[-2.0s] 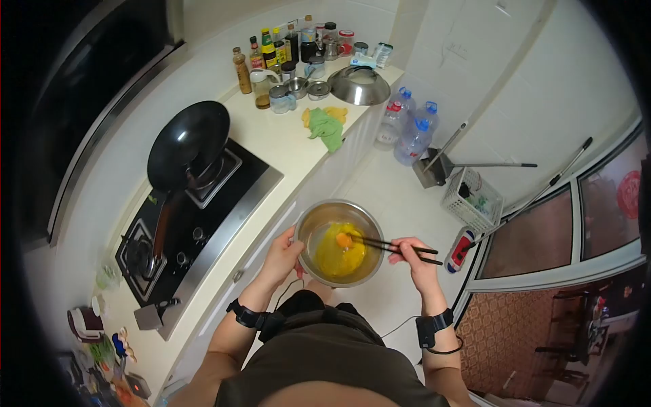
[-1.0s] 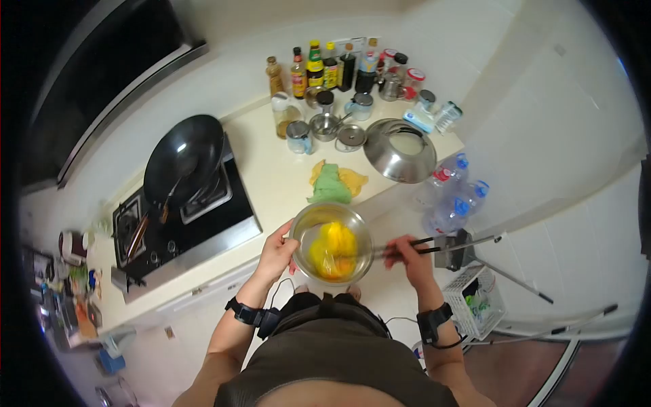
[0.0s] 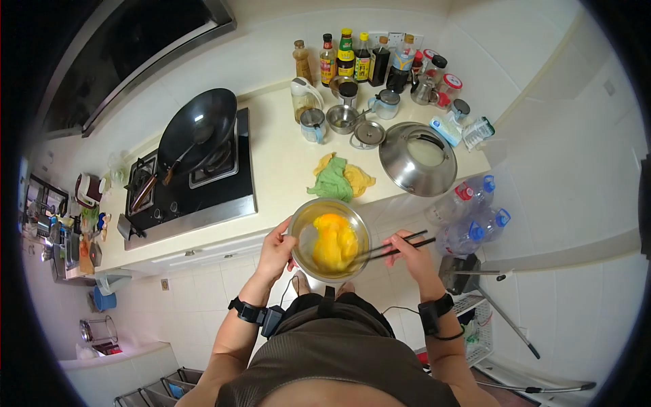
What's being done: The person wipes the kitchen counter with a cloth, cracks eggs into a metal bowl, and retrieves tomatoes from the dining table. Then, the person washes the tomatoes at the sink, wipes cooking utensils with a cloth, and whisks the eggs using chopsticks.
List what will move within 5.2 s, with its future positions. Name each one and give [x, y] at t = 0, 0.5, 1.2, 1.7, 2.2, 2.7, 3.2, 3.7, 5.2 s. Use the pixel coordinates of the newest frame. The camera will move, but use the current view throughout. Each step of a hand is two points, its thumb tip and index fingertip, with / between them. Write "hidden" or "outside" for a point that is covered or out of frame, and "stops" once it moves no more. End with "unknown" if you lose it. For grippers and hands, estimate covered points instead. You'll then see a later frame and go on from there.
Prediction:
metal bowl with eggs: [330, 239] [327, 245] [318, 243] [317, 239] [316, 238] [315, 237] [315, 234] [298, 223] [285, 183]
pair of black chopsticks: [392, 249] [391, 237] [378, 242] [386, 235] [378, 235] [372, 243] [371, 219] [347, 208] [322, 149]
left hand: [295, 237]/[296, 215] [291, 240]/[293, 219] [284, 239]/[286, 218] [280, 235]/[282, 214] [279, 236]/[283, 215] [278, 234]/[282, 214] [275, 232]/[280, 211] [256, 219]/[260, 201] [250, 184]/[249, 174]
right hand: [399, 230]/[389, 235] [393, 226]/[385, 231] [381, 228]/[376, 233] [385, 224]/[380, 228] [382, 227]/[376, 232] [379, 220]/[374, 227] [377, 213]/[370, 219] [349, 195]/[343, 198] [321, 137]/[318, 145]

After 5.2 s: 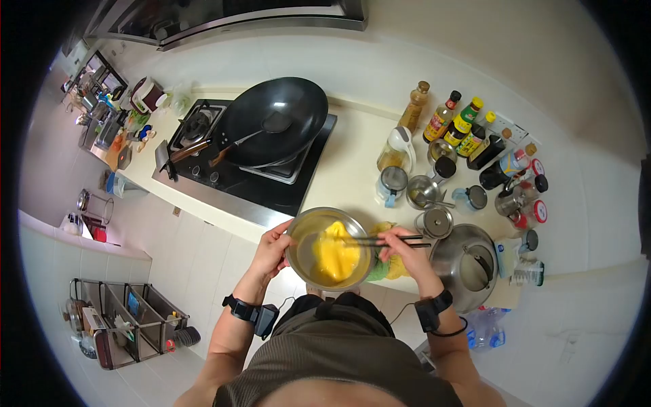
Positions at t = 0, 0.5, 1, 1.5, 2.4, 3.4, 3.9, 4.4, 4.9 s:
metal bowl with eggs: [330, 248] [330, 246] [330, 245] [329, 248] [333, 222] [335, 216] stops
pair of black chopsticks: [384, 241] [386, 250] [394, 233] [387, 241] [369, 229] [355, 239] [349, 234] stops
long-handled metal spatula: [245, 138] [245, 138] [245, 138] [245, 138] [245, 138] [235, 161] [231, 157] [239, 176] [228, 177]
yellow cloth: [395, 263] [395, 263] [395, 263] [395, 263] [395, 263] [395, 263] [395, 263] [406, 258] [434, 251]
green cloth: [378, 268] [378, 268] [378, 268] [378, 268] [378, 268] [378, 268] [373, 258] stops
left hand: [294, 238]/[299, 219] [296, 239]/[300, 220] [294, 238]/[299, 218] [293, 242]/[298, 222] [297, 231]/[290, 216] [207, 170]/[198, 177] [194, 157]/[189, 176] [199, 199]/[202, 217] [188, 212]/[196, 230]
right hand: [390, 233]/[383, 236] [397, 229]/[388, 233] [396, 228]/[390, 230] [390, 236]/[383, 241] [371, 229]/[367, 226] [355, 253]/[354, 243] [384, 251]/[392, 231] [413, 244]/[409, 238] [465, 255]/[449, 235]

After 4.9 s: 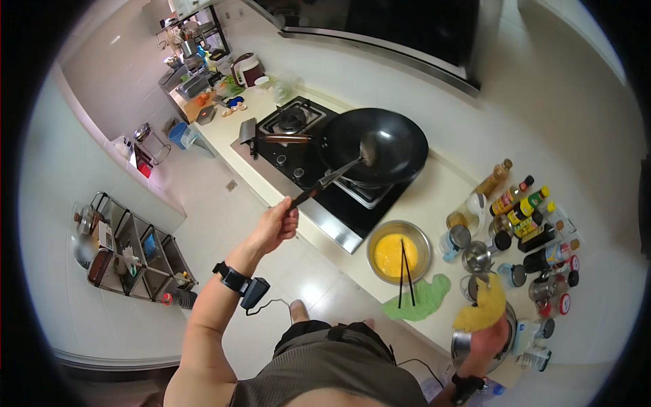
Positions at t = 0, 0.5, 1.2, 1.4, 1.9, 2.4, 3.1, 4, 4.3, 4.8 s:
long-handled metal spatula: [330, 179] [249, 162] [221, 144] [241, 134] [252, 134] [249, 129] stops
yellow cloth: [482, 304] [219, 230] [199, 161] [220, 146] [235, 138] [239, 130] stops
cleaver with black handle: [248, 134] [248, 134] [248, 134] [248, 134] [243, 127] [239, 121] [244, 123] stops
cracked eggshells: [235, 108] [235, 108] [235, 108] [235, 108] [235, 108] [235, 108] [232, 106] [180, 126] [181, 123] [182, 117]
left hand: [288, 192]/[289, 212] [195, 191]/[199, 208] [209, 175]/[213, 181] [223, 162]/[227, 158] [233, 146]/[235, 141] [213, 139]/[216, 136] [226, 109]/[229, 100] [178, 129]/[180, 130] [191, 131]/[194, 129] [186, 111]/[189, 107]
right hand: [506, 314]/[497, 294] [252, 231]/[258, 209] [209, 156]/[211, 155] [229, 144]/[229, 145] [238, 138]/[246, 138] [238, 131]/[246, 128] [233, 103]/[233, 93] [184, 128]/[186, 123] [184, 125]/[187, 123] [227, 131]/[234, 129]

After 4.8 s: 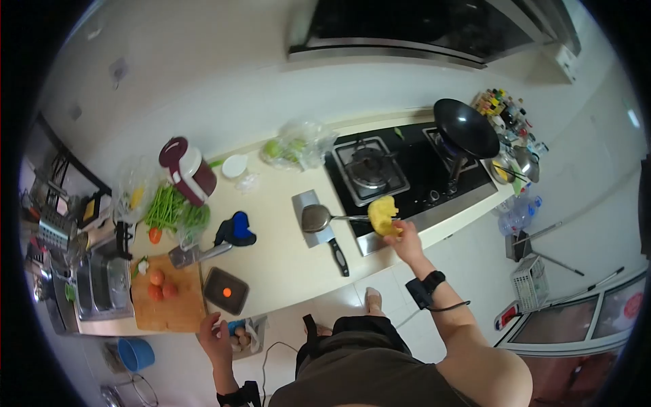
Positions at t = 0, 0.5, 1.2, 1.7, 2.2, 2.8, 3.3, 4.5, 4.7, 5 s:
metal bowl with eggs: [501, 170] [501, 170] [501, 170] [501, 170] [501, 170] [501, 167] [512, 168] [529, 167] stops
pair of black chopsticks: [514, 174] [514, 174] [514, 174] [514, 174] [514, 174] [516, 158] [525, 162] [540, 160] [540, 160] [537, 155]
left hand: [224, 322]/[219, 313] [396, 235]/[390, 214] [401, 231]/[394, 212] [497, 221]/[496, 216] [516, 196]/[513, 187] [504, 170]/[495, 164] [516, 170]/[509, 163] [534, 167]/[527, 162] stops
right hand: [386, 236]/[393, 222] [396, 216]/[396, 215] [473, 231]/[466, 229] [531, 219]/[525, 218] [529, 181]/[524, 183] [523, 152]/[521, 156] [530, 156]/[527, 158] [540, 149]/[538, 154] stops

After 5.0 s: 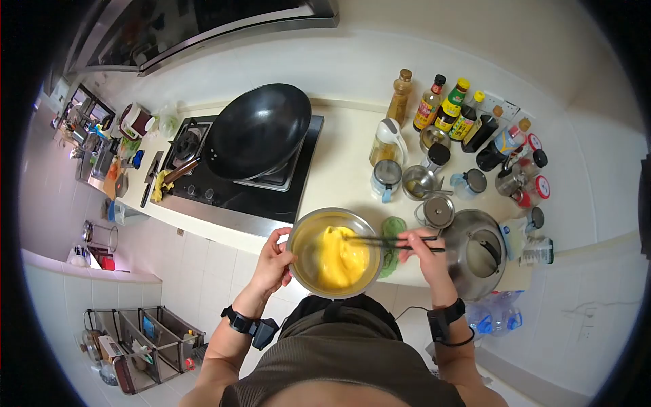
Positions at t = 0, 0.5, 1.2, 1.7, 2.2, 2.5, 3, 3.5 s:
metal bowl with eggs: [336, 252] [330, 255] [331, 252] [331, 251] [331, 251] [330, 250] [331, 235] [344, 223]
pair of black chopsticks: [395, 242] [388, 263] [399, 249] [391, 239] [385, 263] [388, 242] [353, 249] [357, 238]
left hand: [296, 254]/[294, 230] [292, 257]/[290, 232] [295, 255]/[291, 232] [295, 254]/[292, 231] [296, 253]/[293, 230] [295, 253]/[291, 230] [301, 240]/[295, 226] [316, 238]/[306, 223]
right hand: [409, 236]/[398, 243] [409, 238]/[397, 244] [411, 235]/[400, 239] [408, 236]/[397, 240] [407, 232]/[397, 238] [403, 235]/[393, 240] [360, 265]/[355, 258] [394, 205]/[387, 192]

